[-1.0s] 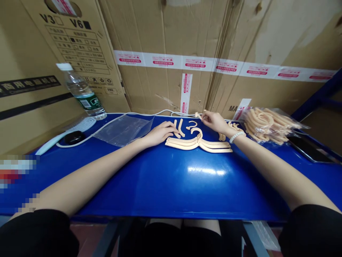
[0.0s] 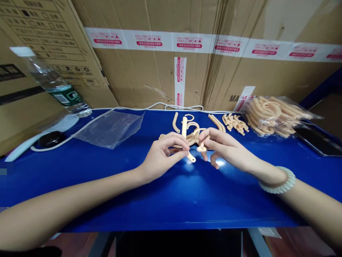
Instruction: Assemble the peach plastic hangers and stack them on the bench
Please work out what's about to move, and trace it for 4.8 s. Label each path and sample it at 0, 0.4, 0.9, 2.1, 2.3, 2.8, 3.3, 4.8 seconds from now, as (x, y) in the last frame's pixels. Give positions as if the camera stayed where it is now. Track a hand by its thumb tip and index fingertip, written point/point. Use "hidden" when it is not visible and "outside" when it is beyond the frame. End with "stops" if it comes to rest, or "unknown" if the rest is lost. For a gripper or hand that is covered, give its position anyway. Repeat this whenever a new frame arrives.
peach hanger hook: (203, 143) (202, 137) (215, 132) (203, 136) (202, 137) (203, 139) (200, 141) (176, 138)
peach hanger arm: (185, 138) (178, 139) (170, 144) (173, 148) (173, 148) (173, 148) (179, 139) (170, 135)
peach hanger arm: (216, 123) (216, 123) (216, 123) (216, 123) (216, 123) (216, 123) (216, 123) (193, 125)
left hand: (189, 151)/(187, 152) (190, 154)/(179, 137) (186, 150)/(178, 151) (189, 155)/(180, 158) (189, 155)/(180, 158) (191, 156)/(180, 158) (194, 159)/(186, 148) (190, 153)/(183, 144)
right hand: (200, 141)/(201, 141) (196, 151)/(202, 139) (198, 146)/(201, 141) (194, 150)/(198, 147) (193, 152)/(198, 148) (191, 154)/(198, 150) (190, 156)/(193, 153) (204, 141)/(202, 124)

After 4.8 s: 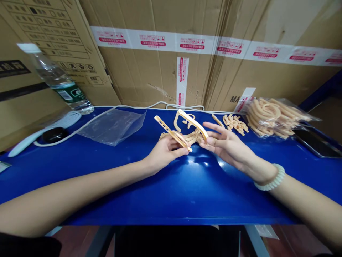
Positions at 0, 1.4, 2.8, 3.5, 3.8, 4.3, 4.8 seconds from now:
peach hanger hook: (178, 136) (181, 119) (195, 128) stops
peach hanger arm: (172, 133) (166, 128) (178, 145) stops
peach hanger arm: (194, 124) (215, 133) (213, 147) (209, 141) stops
left hand: (191, 151)/(185, 142) (185, 139)/(175, 131) (168, 142)/(165, 142) (190, 163)/(189, 166) (187, 159)/(189, 160) (184, 157)/(188, 155) (185, 162)/(187, 164)
right hand: (205, 139)/(204, 123) (211, 138)/(214, 133) (225, 145)/(230, 145) (215, 157)/(229, 159) (210, 159)/(213, 159) (211, 149)/(216, 151) (200, 162)/(199, 165)

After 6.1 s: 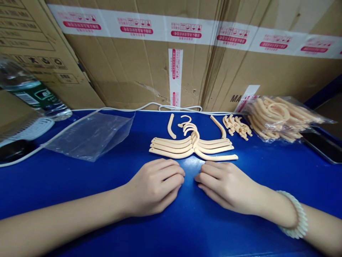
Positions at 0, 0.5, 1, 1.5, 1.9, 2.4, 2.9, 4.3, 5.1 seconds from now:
peach hanger hook: (185, 120) (185, 120) (185, 120) (185, 120) (185, 120) (185, 121) (195, 104) (202, 145) (206, 150)
peach hanger arm: (170, 127) (170, 127) (170, 127) (170, 127) (170, 127) (172, 130) (173, 120) (164, 157) (164, 166)
left hand: (180, 181)/(183, 185) (180, 181)/(183, 185) (180, 181)/(183, 184) (170, 151)/(177, 151) (168, 128)/(177, 130) (172, 132)/(175, 133) (174, 122)/(179, 120) (185, 164)/(175, 163) (184, 167)/(176, 169)
right hand: (200, 183)/(197, 184) (200, 183)/(197, 184) (200, 182)/(197, 184) (200, 172)/(197, 175) (194, 116)/(188, 117) (190, 121)/(186, 122) (198, 110)/(196, 109) (200, 164)/(206, 141) (197, 165)/(198, 161)

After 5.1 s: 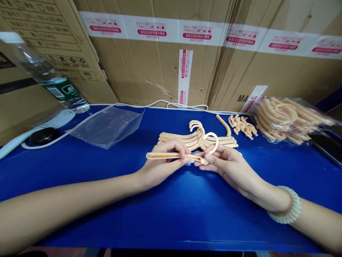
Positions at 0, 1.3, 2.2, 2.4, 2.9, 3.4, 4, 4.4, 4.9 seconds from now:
peach hanger hook: (212, 143) (210, 149) (194, 139) (191, 137) (178, 141) (181, 145) (188, 153) (194, 134) (205, 131)
peach hanger arm: (172, 156) (173, 149) (176, 143) (172, 142) (168, 141) (172, 145) (178, 146) (170, 140) (176, 148)
peach hanger arm: (225, 124) (225, 124) (223, 123) (226, 115) (209, 122) (219, 143) (217, 143) (227, 144) (222, 154)
left hand: (190, 158)/(183, 160) (197, 164)/(187, 153) (197, 160)/(183, 145) (195, 158)/(181, 143) (194, 157)/(182, 145) (196, 163)/(186, 148) (197, 167)/(188, 154) (193, 156)/(183, 147) (173, 145)/(169, 140)
right hand: (202, 156)/(203, 154) (197, 160)/(202, 162) (230, 130)/(226, 133) (237, 117)/(233, 116) (215, 140)/(216, 138) (202, 158)/(201, 155) (199, 165)/(199, 163) (202, 158)/(206, 155) (230, 153)/(234, 154)

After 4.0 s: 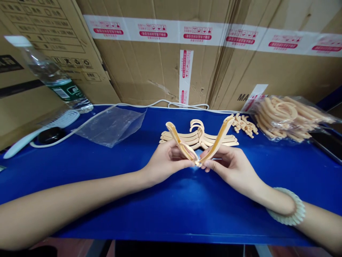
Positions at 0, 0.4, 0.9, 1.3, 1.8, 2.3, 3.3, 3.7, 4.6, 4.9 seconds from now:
peach hanger hook: (199, 128) (199, 128) (199, 128) (199, 128) (196, 113) stops
peach hanger arm: (176, 144) (176, 144) (176, 144) (176, 144) (180, 128) (179, 124) stops
peach hanger arm: (223, 154) (223, 154) (223, 154) (223, 154) (211, 129) (214, 126) stops
peach hanger hook: (190, 150) (196, 133) (206, 129) (202, 134) (195, 116) (195, 114) (195, 114) (195, 114) (198, 110) (200, 109)
peach hanger arm: (180, 143) (173, 138) (178, 146) (185, 151) (179, 132) stops
peach hanger arm: (218, 141) (228, 142) (223, 152) (216, 154) (210, 133) (212, 133) stops
stack of peach hangers: (200, 138) (200, 138) (200, 138) (200, 138) (196, 121) (195, 118) stops
small peach hooked clip piece: hidden hidden hidden hidden hidden hidden hidden (244, 125) (257, 112) (240, 106)
left hand: (198, 164)/(190, 152) (194, 154)/(185, 145) (175, 143)/(171, 138) (176, 150)/(171, 151) (170, 134)/(173, 133) (170, 135)/(176, 128) (171, 136)/(176, 131) (171, 136)/(175, 129) (172, 134)/(174, 135) (173, 135)/(175, 135)
right hand: (201, 162)/(201, 160) (204, 155)/(208, 153) (231, 151)/(235, 152) (231, 150)/(230, 154) (222, 132)/(219, 136) (247, 117)/(242, 115) (242, 127)/(236, 125) (241, 128)/(234, 126) (261, 105)/(260, 103) (246, 114)/(243, 118)

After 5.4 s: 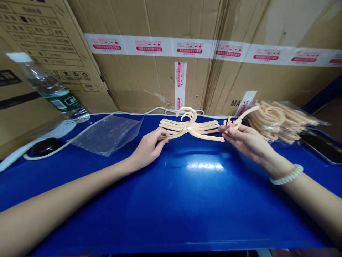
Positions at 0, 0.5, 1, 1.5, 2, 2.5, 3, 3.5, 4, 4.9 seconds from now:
peach hanger hook: (188, 114) (186, 119) (187, 124) (188, 122) (190, 126) (183, 104) (184, 111) (191, 138) stops
peach hanger arm: (174, 136) (173, 136) (173, 135) (174, 136) (174, 137) (172, 135) (171, 135) (173, 151) (172, 148) (170, 147)
peach hanger arm: (206, 137) (205, 135) (206, 137) (206, 138) (206, 139) (205, 132) (206, 133) (207, 155) (206, 150) (205, 149)
small peach hooked clip piece: (240, 118) (238, 125) (231, 128) (232, 129) (233, 127) (240, 125) (243, 126) (239, 155) (233, 147) (235, 147)
left hand: (166, 139)/(168, 139) (166, 138)/(167, 138) (165, 138)/(168, 138) (165, 138)/(168, 138) (164, 139)/(168, 140) (168, 138)/(168, 137) (161, 136)/(164, 136) (166, 149)/(165, 152) (164, 148)/(163, 150) (163, 137)/(166, 135)
right hand: (228, 129)/(229, 127) (225, 130)/(228, 130) (220, 133)/(225, 134) (220, 135)/(226, 135) (218, 135)/(226, 135) (224, 131)/(228, 130) (241, 124)/(238, 122) (235, 155)/(237, 153) (230, 146)/(234, 146) (239, 128)/(242, 131)

